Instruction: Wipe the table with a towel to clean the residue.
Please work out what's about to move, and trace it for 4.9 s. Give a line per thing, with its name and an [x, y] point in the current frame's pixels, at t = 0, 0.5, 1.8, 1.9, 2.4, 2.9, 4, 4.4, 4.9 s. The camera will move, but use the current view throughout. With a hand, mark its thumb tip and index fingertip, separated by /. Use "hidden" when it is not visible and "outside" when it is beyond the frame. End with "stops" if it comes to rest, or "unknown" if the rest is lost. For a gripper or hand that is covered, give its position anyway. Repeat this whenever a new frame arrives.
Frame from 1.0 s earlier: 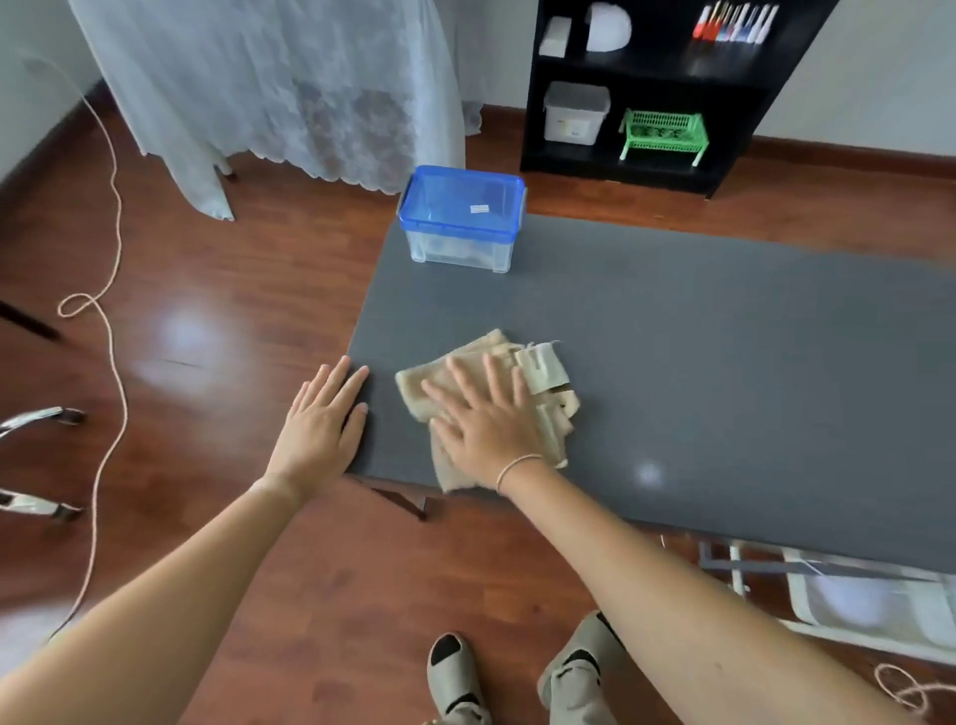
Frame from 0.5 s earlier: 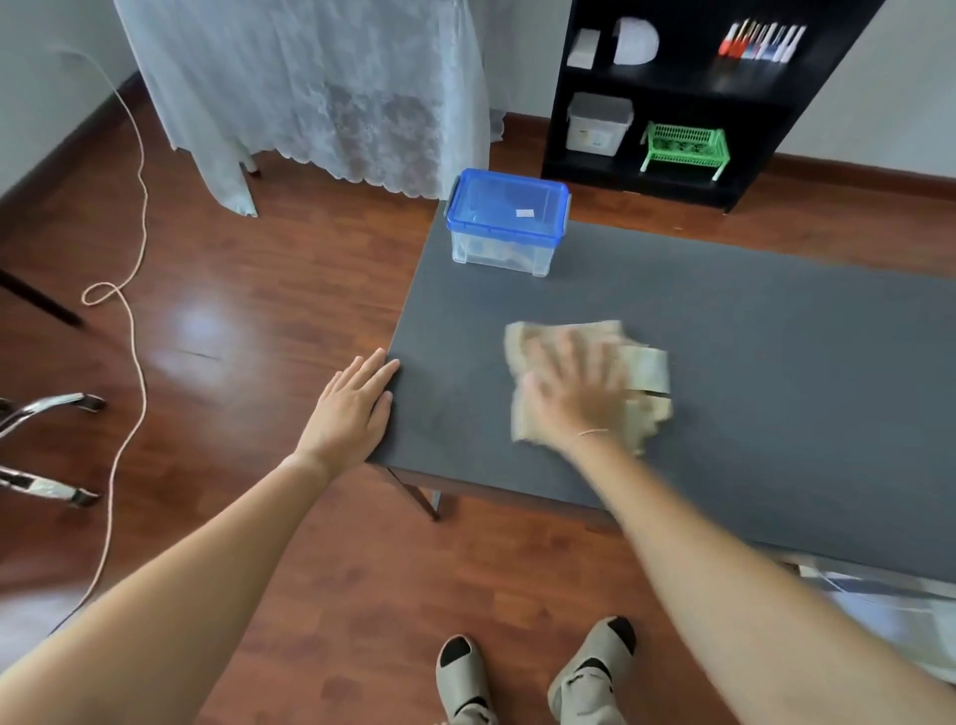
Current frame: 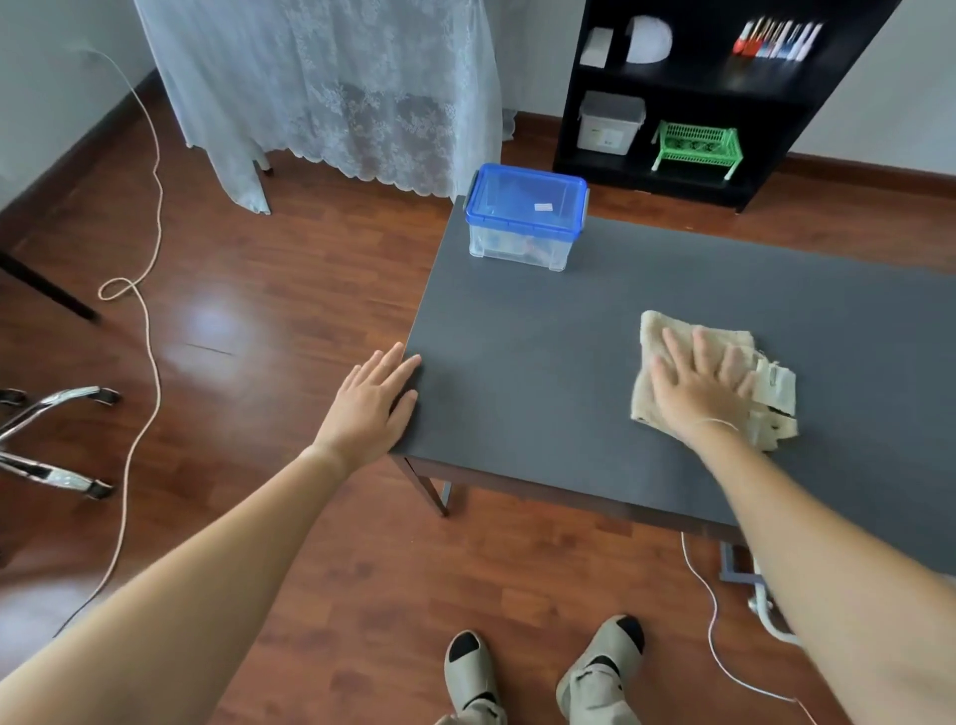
beige folded towel: [708, 383] [799, 427] [799, 317] [897, 330] outside [761, 455] outside [774, 351] [605, 394]
left hand: [409, 391]/[415, 355] [524, 361]/[528, 324] [579, 346]/[571, 312] [581, 346]/[572, 310] [572, 348]/[569, 311] [572, 350]/[569, 316] [616, 361]/[605, 328] [546, 370]/[539, 334] [471, 370]/[469, 334]
right hand: [660, 358]/[674, 332] [749, 406]/[767, 367] [743, 338]/[726, 300] [832, 329]/[831, 297] [926, 443]/[952, 425] [700, 444]/[700, 404] [936, 323]/[940, 303] [706, 343]/[707, 311] [576, 370]/[578, 331]

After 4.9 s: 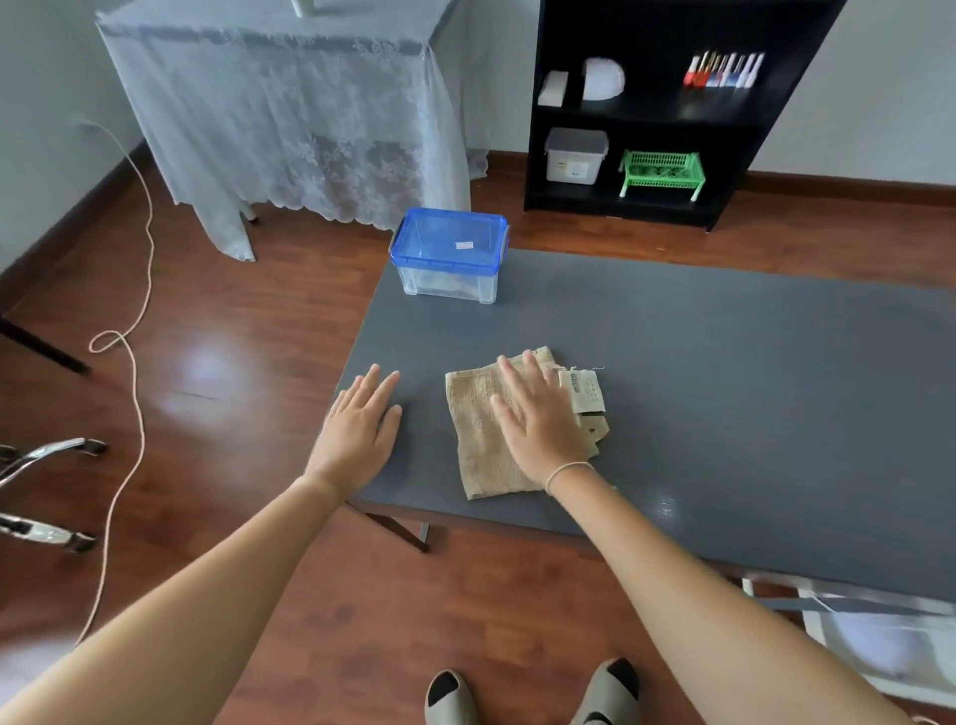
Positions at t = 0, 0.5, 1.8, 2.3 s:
beige folded towel: [518, 422] [521, 421] [414, 423] [408, 423]
left hand: [393, 405]/[393, 370] [543, 416]/[530, 371] [438, 420]/[437, 376] [547, 423]/[540, 372]
right hand: [495, 399]/[498, 361] [643, 422]/[650, 388] [642, 423]/[650, 390] [666, 428]/[672, 392]

